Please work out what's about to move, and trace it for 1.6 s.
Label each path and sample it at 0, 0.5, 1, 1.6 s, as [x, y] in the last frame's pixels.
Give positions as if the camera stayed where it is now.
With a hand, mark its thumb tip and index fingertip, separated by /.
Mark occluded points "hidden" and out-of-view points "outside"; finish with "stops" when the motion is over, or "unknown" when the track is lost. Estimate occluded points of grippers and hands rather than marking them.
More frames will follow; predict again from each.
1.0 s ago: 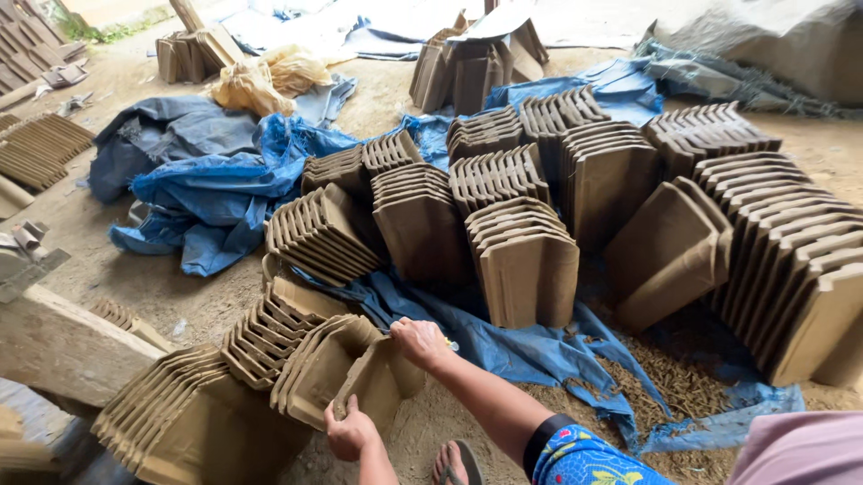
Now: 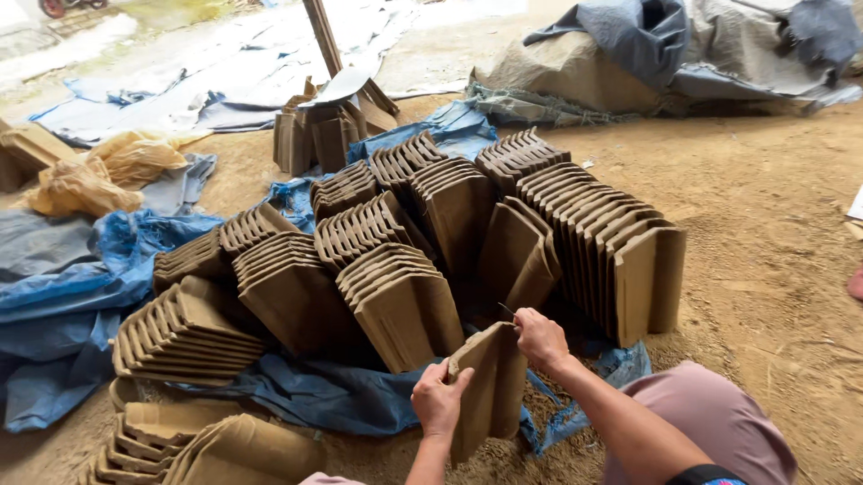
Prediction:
unfired clay roof tile: [487, 388] [507, 369] [510, 355] [510, 357]
small metal trimming knife: [508, 311] [492, 371] [499, 360] [511, 349]
left hand: [470, 371]/[457, 368] [491, 375]/[477, 348] [497, 370]/[485, 343] [494, 371]/[489, 345]
right hand: [519, 328]/[519, 327] [509, 386]/[510, 385] [522, 367]/[516, 361] [532, 353]/[529, 359]

